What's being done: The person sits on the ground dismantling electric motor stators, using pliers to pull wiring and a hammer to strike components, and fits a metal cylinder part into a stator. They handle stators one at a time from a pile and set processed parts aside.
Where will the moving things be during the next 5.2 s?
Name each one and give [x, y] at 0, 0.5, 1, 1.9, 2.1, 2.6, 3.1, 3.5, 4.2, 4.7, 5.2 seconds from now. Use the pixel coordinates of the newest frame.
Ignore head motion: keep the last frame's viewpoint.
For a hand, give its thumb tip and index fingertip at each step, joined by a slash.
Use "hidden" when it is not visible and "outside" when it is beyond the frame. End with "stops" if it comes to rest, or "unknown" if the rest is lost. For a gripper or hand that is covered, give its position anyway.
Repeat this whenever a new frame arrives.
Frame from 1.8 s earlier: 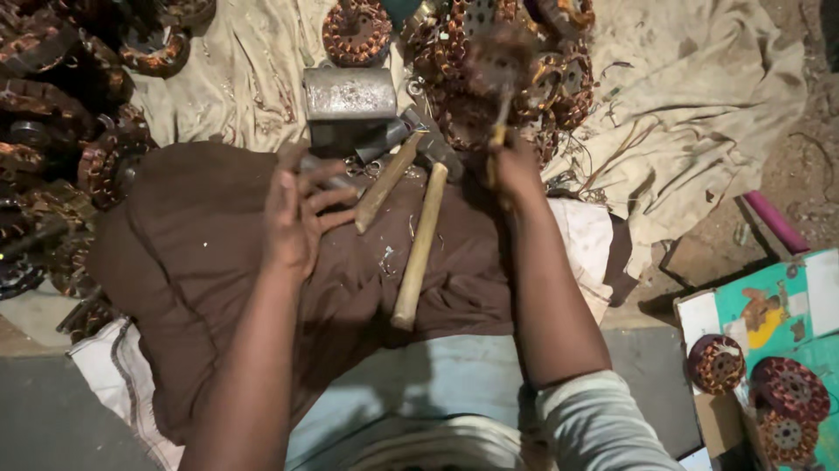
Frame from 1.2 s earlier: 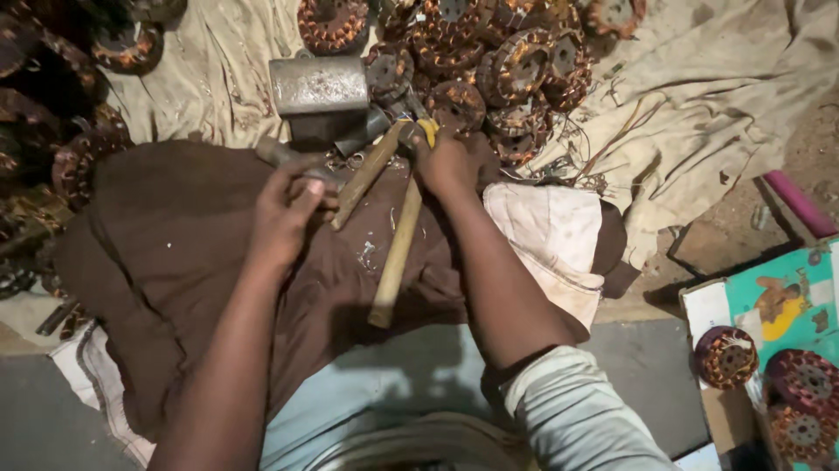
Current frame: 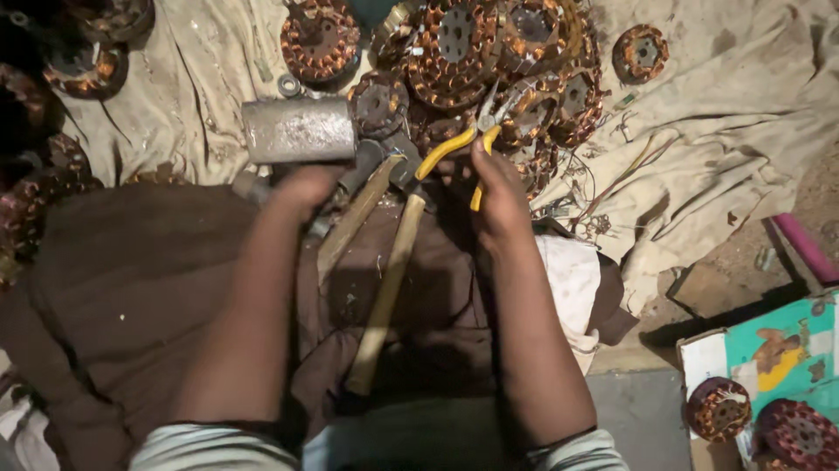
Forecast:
yellow-handled pliers: [480, 131] [473, 130] [463, 136] [468, 142] [470, 139] [468, 138] [463, 137] [421, 200] [354, 205] [345, 204] [352, 206]
short wide metal pipe: [359, 166] [310, 232] [322, 172] hidden hidden hidden hidden hidden hidden hidden hidden
metal shaft with bearing: hidden hidden hidden hidden hidden hidden [363, 211] [295, 195] [262, 174] [257, 173] [268, 173]
left hand: [358, 156]/[351, 155] [323, 266]/[318, 209] [345, 190]/[343, 183] [353, 179]/[351, 169] [349, 190]/[347, 185] [373, 177]/[370, 167] [363, 209]/[375, 203] [266, 169]/[298, 148] [199, 135]/[263, 134] [222, 131]/[260, 120] [239, 128]/[271, 124]
right hand: [479, 142]/[459, 158] [474, 144]/[448, 134] [465, 145]/[437, 143] [463, 152]/[438, 151] [466, 152]/[444, 149] [464, 155]/[448, 146] [460, 156]/[442, 151] [412, 217]/[417, 201] [370, 235]/[368, 210] [364, 234]/[354, 203] [370, 235]/[364, 212]

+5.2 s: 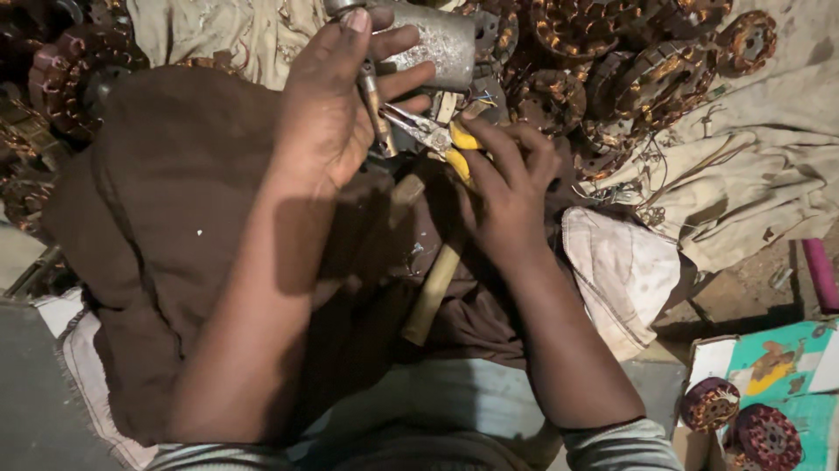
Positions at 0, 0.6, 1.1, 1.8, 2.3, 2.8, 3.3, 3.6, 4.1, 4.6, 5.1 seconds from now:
yellow-handled pliers: [446, 140] [453, 162] [525, 125] [523, 124] [524, 123] [482, 134] [455, 153] [454, 162] [521, 137] [530, 143] [507, 133]
metal shaft with bearing: [368, 81] [375, 83] [383, 58] [394, 23] [396, 39] [381, 24] [407, 36] [410, 59] [397, 2] [392, 23] [385, 15]
right hand: [455, 177]/[461, 149] [443, 178]/[461, 170] [511, 141]/[503, 151] [509, 146]/[503, 136] [511, 146]/[505, 122] [473, 163]/[467, 153] [460, 188]/[456, 167] [472, 193]/[452, 193] [522, 173]/[495, 166] [531, 177]/[502, 170] [494, 168]/[494, 148]

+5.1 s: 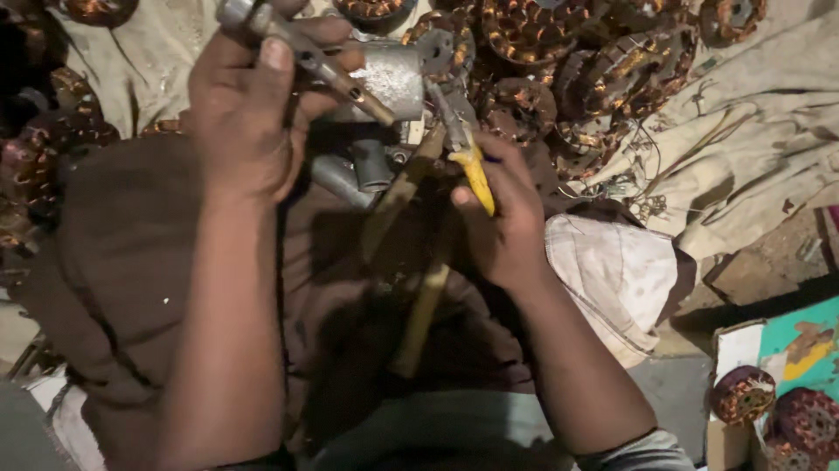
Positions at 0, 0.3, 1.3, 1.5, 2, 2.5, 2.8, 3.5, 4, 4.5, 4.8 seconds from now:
yellow-handled pliers: [465, 153] [432, 174] [434, 181] [434, 186] [455, 177] [448, 433] outside [469, 467] [499, 426] [517, 307] [503, 284]
metal shaft with bearing: [311, 60] [334, 76] [338, 60] [338, 62] [337, 96] [324, 323] [366, 424] [398, 432] [373, 403] [364, 131] [349, 26]
left hand: [285, 41]/[298, 13] [328, 54]/[337, 26] [362, 75]/[366, 37] [353, 60]/[358, 33] [327, 37]/[364, 21] [313, 281]/[364, 242] [369, 411]/[411, 369] [403, 448]/[438, 380] [356, 389]/[407, 328] [399, 193]/[377, 148] [352, 61]/[344, 27]
right hand: [456, 191]/[455, 170] [440, 209]/[436, 181] [437, 202]/[435, 209] [431, 205]/[440, 203] [451, 212]/[448, 192] [462, 456]/[466, 418] outside outside/[511, 460] [481, 442]/[466, 409] [501, 325]/[492, 312] [490, 311]/[482, 299]

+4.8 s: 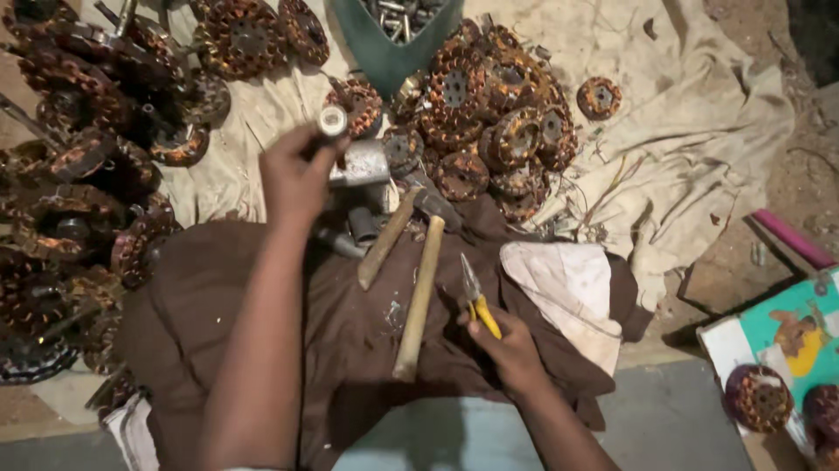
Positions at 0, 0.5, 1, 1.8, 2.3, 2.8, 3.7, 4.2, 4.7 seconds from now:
yellow-handled pliers: [477, 301] [478, 312] [474, 296] [488, 224] [463, 225] stops
short wide metal pipe: [362, 224] [362, 224] [362, 224] [362, 224] [361, 221] [360, 201] [349, 152] stops
metal shaft with bearing: [333, 130] [327, 147] [449, 44] hidden hidden hidden hidden hidden hidden
left hand: [337, 148]/[331, 131] [329, 159]/[318, 154] [432, 90]/[431, 51] [263, 159]/[251, 145] [248, 137]/[250, 132] [242, 137]/[246, 138] [210, 150]/[204, 137] [95, 343]/[66, 337] [244, 65]/[220, 32]
right hand: [473, 329]/[467, 325] [468, 332]/[461, 331] [474, 317]/[462, 319] [481, 262]/[511, 229] [348, 229]/[375, 212] [341, 224]/[369, 184] [488, 170]/[517, 122] [692, 265]/[737, 239] [517, 280]/[536, 257]

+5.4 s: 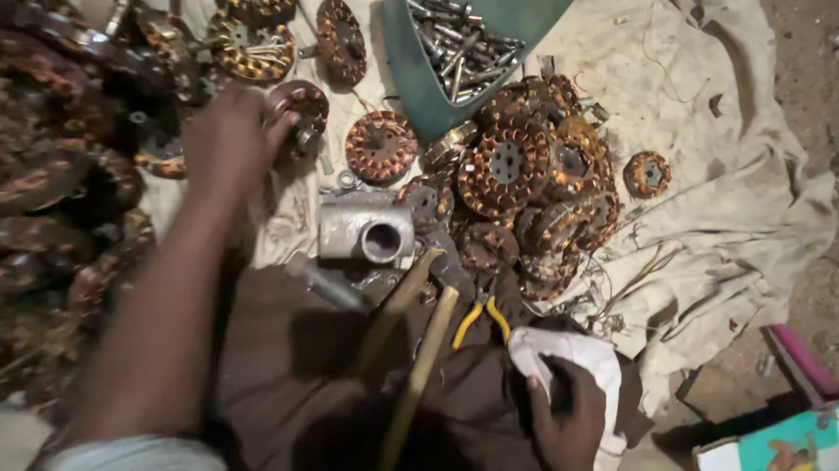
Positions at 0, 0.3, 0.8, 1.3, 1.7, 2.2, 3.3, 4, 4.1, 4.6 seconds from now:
long wooden-handled hammer: [423, 362] [423, 362] [423, 362] [423, 362] [423, 362] [423, 362] [423, 354] [502, 454] outside outside
copper-wound stator with shaft: [290, 122] [229, 214] [280, 231] [427, 313] [503, 350] [420, 255] [397, 195] [400, 190] [402, 195] [412, 197]
left hand: [281, 120]/[262, 116] [218, 224]/[200, 233] [221, 248]/[261, 214] [394, 296]/[432, 286] [465, 320]/[496, 313] [302, 226]/[317, 219] [369, 147]/[363, 146] [370, 143]/[362, 160] [374, 144]/[364, 161] [385, 156]/[369, 162]
right hand: [531, 378]/[553, 359] [528, 371]/[548, 355] [532, 374]/[555, 361] [529, 427]/[567, 388] [511, 401]/[526, 365] [438, 255]/[450, 235] [423, 311]/[464, 274] [509, 391]/[514, 314] [502, 374]/[500, 303] [511, 339]/[566, 265]

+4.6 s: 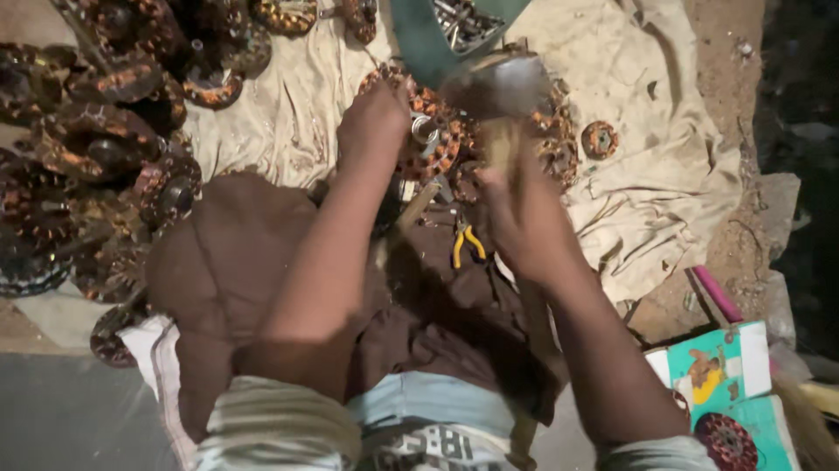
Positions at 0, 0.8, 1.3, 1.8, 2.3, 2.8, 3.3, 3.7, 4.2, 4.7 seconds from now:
long wooden-handled hammer: [511, 209] [569, 222] [539, 239] [570, 211] outside [761, 320] [600, 260] [548, 208] [729, 286] [629, 257]
left hand: [400, 89]/[384, 99] [404, 81]/[385, 99] [403, 91]/[390, 98] [400, 93]/[385, 103] [401, 85]/[386, 105] [406, 80]/[391, 101] [394, 76]/[388, 92] [405, 76]/[390, 101] [409, 78]/[395, 90] [412, 74]/[395, 93]
right hand: [511, 162]/[545, 111] [539, 160]/[544, 117] [501, 171]/[502, 131] [537, 144]/[585, 90] [772, 144]/outside [758, 149]/[792, 62] [617, 176]/[615, 160] [541, 175]/[563, 122] [821, 189]/outside [646, 210]/[652, 154]

